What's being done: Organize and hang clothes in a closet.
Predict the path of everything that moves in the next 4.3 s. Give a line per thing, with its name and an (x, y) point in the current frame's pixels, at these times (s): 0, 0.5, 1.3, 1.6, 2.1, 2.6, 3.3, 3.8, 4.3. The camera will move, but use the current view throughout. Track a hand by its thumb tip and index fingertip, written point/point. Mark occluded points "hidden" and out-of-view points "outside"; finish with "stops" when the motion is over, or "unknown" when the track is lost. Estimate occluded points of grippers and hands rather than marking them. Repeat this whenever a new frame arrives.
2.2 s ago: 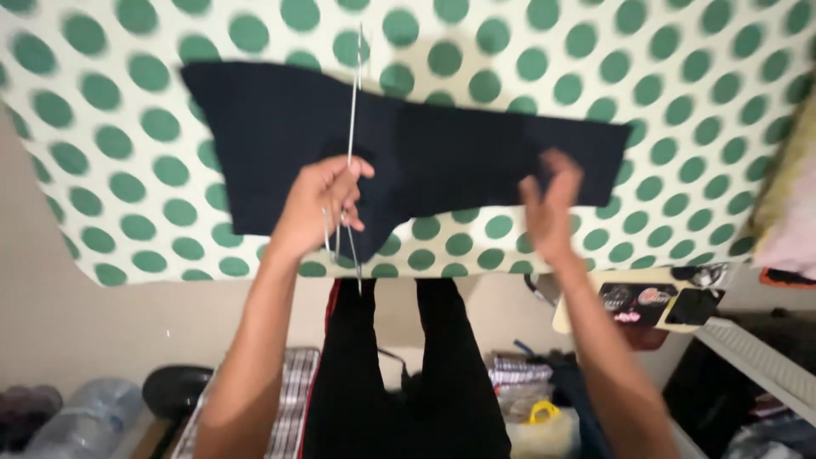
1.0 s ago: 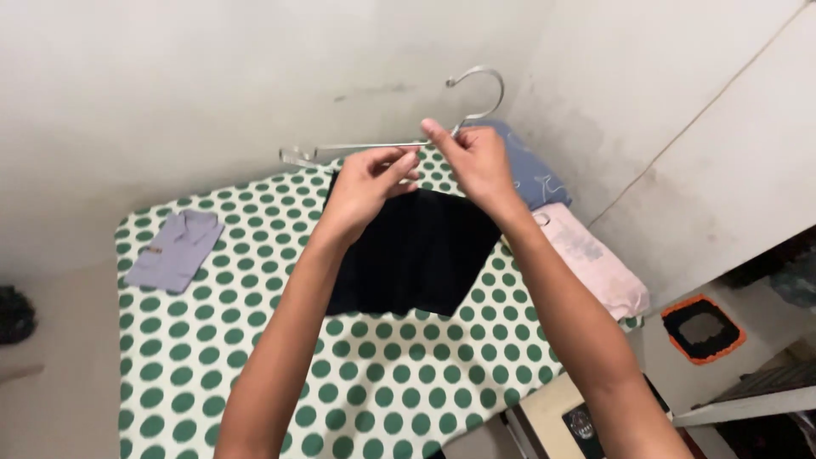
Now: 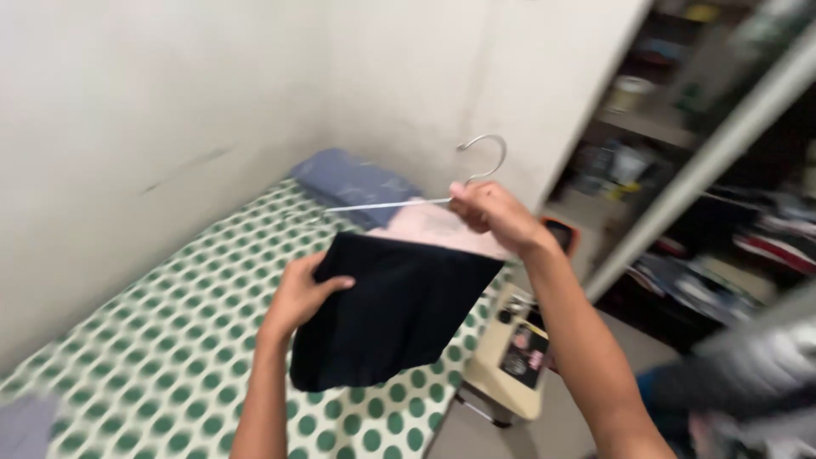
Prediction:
dark navy trousers: (389, 310) (605, 341) outside outside outside outside outside outside outside
silver metal hanger: (456, 200) (663, 277) outside outside outside outside outside outside outside
left hand: (349, 284)/(345, 263) (484, 312)/(485, 307) (787, 350)/(777, 317) (725, 366)/(731, 360) outside outside outside outside outside
right hand: (461, 181)/(482, 213) (697, 294)/(658, 274) outside outside outside outside outside outside outside

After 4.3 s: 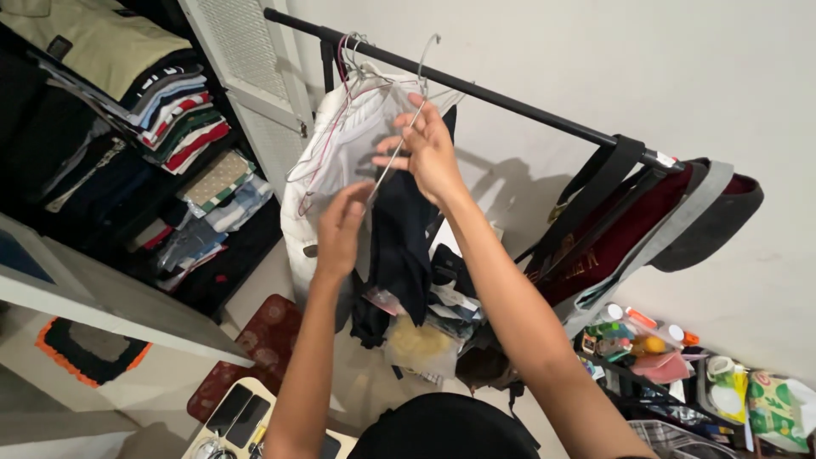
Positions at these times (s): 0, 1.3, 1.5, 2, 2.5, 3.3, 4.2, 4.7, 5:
dark navy trousers: (405, 236) (384, 232) (387, 221) (381, 215) (378, 208) (383, 207) (396, 206) (381, 239) (381, 239)
silver metal hanger: (414, 117) (367, 118) (379, 104) stops
left hand: (355, 199)/(369, 185) (334, 192)/(329, 198) (354, 207)/(327, 194) (355, 218)/(345, 228) (354, 211)/(343, 208) (343, 219)/(343, 220) (367, 254)/(359, 264) (266, 227)/(260, 215) (292, 168)/(286, 150)
right hand: (405, 130)/(409, 96) (384, 141)/(379, 118) (430, 187)/(424, 178) (403, 242)/(408, 225) (399, 223)/(396, 210) (399, 254)/(395, 235) (399, 232)/(403, 224) (401, 226)/(398, 204) (373, 220)/(375, 192)

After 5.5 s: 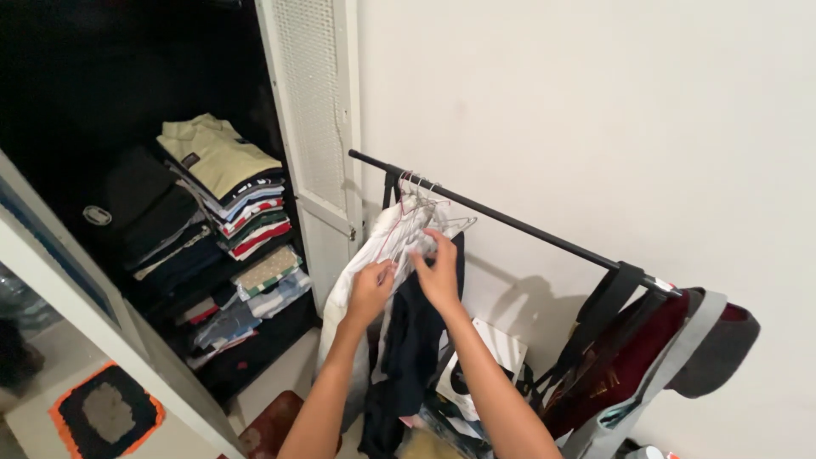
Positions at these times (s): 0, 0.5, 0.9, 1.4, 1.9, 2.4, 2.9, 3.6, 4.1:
pink wire hanger: (402, 223) (402, 223) (402, 223) (402, 223) (402, 231) (400, 226) (404, 231) (395, 254) hidden
silver wire hanger: hidden hidden hidden hidden hidden hidden (395, 225) (365, 249) (320, 344)
left hand: (392, 271)/(394, 263) (379, 257)/(382, 252) (376, 262)/(384, 255) (394, 275)/(394, 270) (367, 255)/(381, 233) (405, 259)/(400, 252) (386, 247)/(387, 246) (342, 268)/(346, 268) (286, 391)/(291, 386)
right hand: (412, 252)/(427, 229) (409, 239)/(412, 230) (408, 245)/(411, 236) (407, 244)/(424, 224) (400, 251)/(403, 244) (406, 247)/(400, 238) (408, 250)/(401, 243) (406, 253)/(407, 239) (376, 360)/(369, 360)

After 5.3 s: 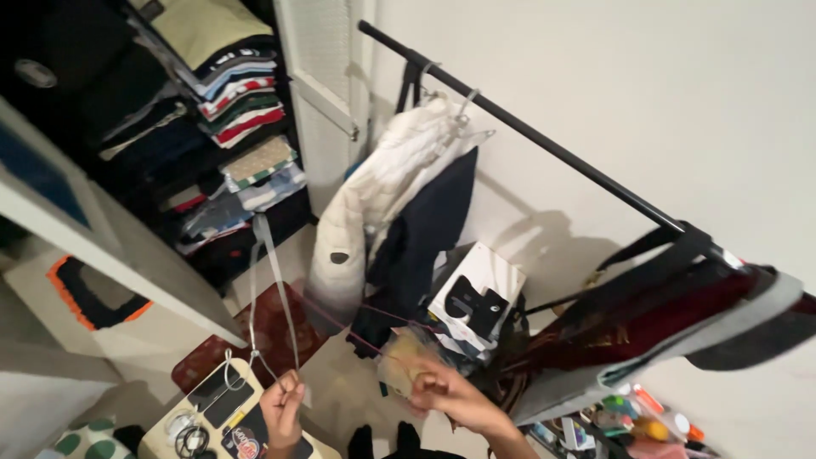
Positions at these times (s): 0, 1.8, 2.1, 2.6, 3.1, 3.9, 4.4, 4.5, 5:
pink wire hanger: (370, 325) (505, 234) (474, 200) (441, 182) (416, 162) (431, 171) (431, 171) (431, 170) (437, 177)
silver wire hanger: (270, 306) (375, 368) (371, 330) (390, 333) (381, 323) (381, 340) (365, 357) (364, 350) (369, 345)
left hand: (301, 387)/(288, 401) (356, 417)/(333, 424) (357, 396)/(330, 402) (362, 389)/(335, 398) (361, 385)/(334, 399) (357, 407)/(341, 417) (353, 421)/(330, 439) (353, 419)/(329, 436) (356, 416)/(336, 429)
right hand: (417, 399)/(410, 350) (488, 259)/(498, 217) (488, 175)/(496, 144) (444, 152)/(465, 139) (420, 133)/(448, 121) (450, 270)/(451, 257) (433, 190)/(430, 181) (423, 179)/(425, 169) (433, 173)/(430, 163)

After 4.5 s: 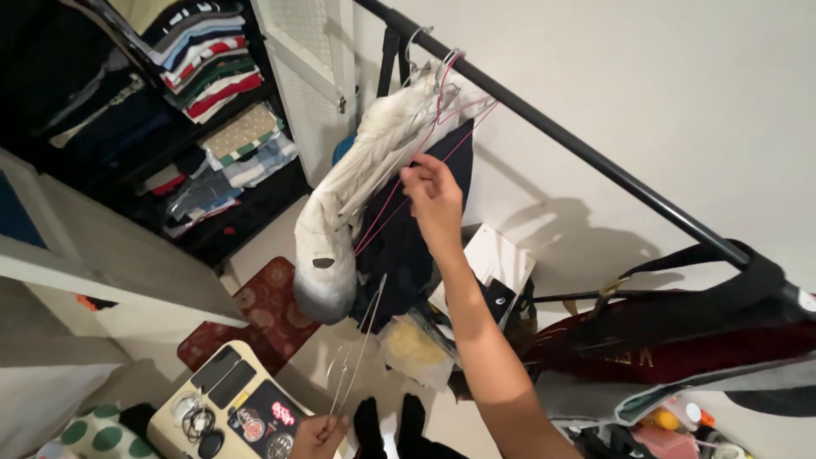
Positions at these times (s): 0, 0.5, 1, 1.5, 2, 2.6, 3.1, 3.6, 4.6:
dark navy trousers: (405, 229) (405, 229) (405, 229) (405, 229) (405, 229) (405, 229) (405, 229) (400, 244) (322, 319)
silver metal hanger: (436, 105) (436, 105) (436, 105) (436, 105) (436, 105) (436, 105) (436, 105) (432, 116) (289, 261)
pink wire hanger: (423, 156) (430, 165) (427, 152) (425, 147) (434, 154) (434, 154) (442, 172) (463, 178) (477, 195)
silver wire hanger: (357, 347) (362, 343) (359, 345) (359, 336) (426, 370) (427, 227) (444, 230) (464, 245) (472, 274)
left hand: (346, 420)/(321, 439) (349, 418)/(328, 433) (346, 422)/(326, 436) (344, 421)/(322, 434) (443, 413)/(426, 417) (370, 206)/(368, 178) (383, 195)/(375, 193) (402, 197)/(396, 200) (221, 407)/(226, 393)
right hand: (412, 171)/(414, 157) (422, 166)/(419, 151) (395, 175)/(399, 159) (402, 189)/(412, 167) (428, 385)/(431, 333) (416, 186)/(418, 172) (420, 184)/(417, 168) (444, 198)/(442, 176) (459, 224)/(448, 226)

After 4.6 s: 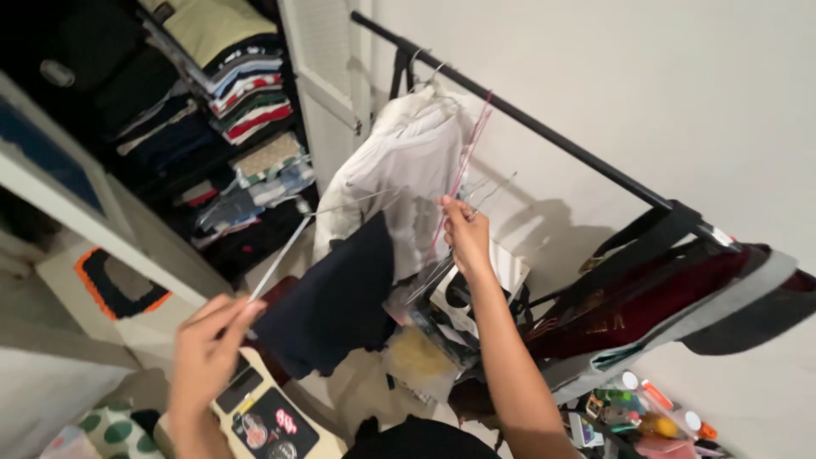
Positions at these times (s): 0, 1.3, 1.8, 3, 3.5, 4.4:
dark navy trousers: (329, 300) (270, 294) (273, 198) (254, 196) (217, 333) (380, 450)
silver metal hanger: (309, 219) (218, 220) (255, 102) (231, 113) (168, 271) (383, 406)
pink wire hanger: (462, 172) (458, 148) stops
silver wire hanger: (459, 242) (473, 313) (380, 313) (329, 275) (387, 350) outside
left hand: (251, 310)/(255, 303) (207, 296)/(208, 290) (217, 147)/(217, 146) (184, 153)/(186, 158) (145, 386)/(148, 378) outside
right hand: (448, 198)/(439, 203) (502, 354)/(501, 356) (403, 329)/(417, 333) (342, 293)/(346, 297) (400, 368)/(405, 369) outside

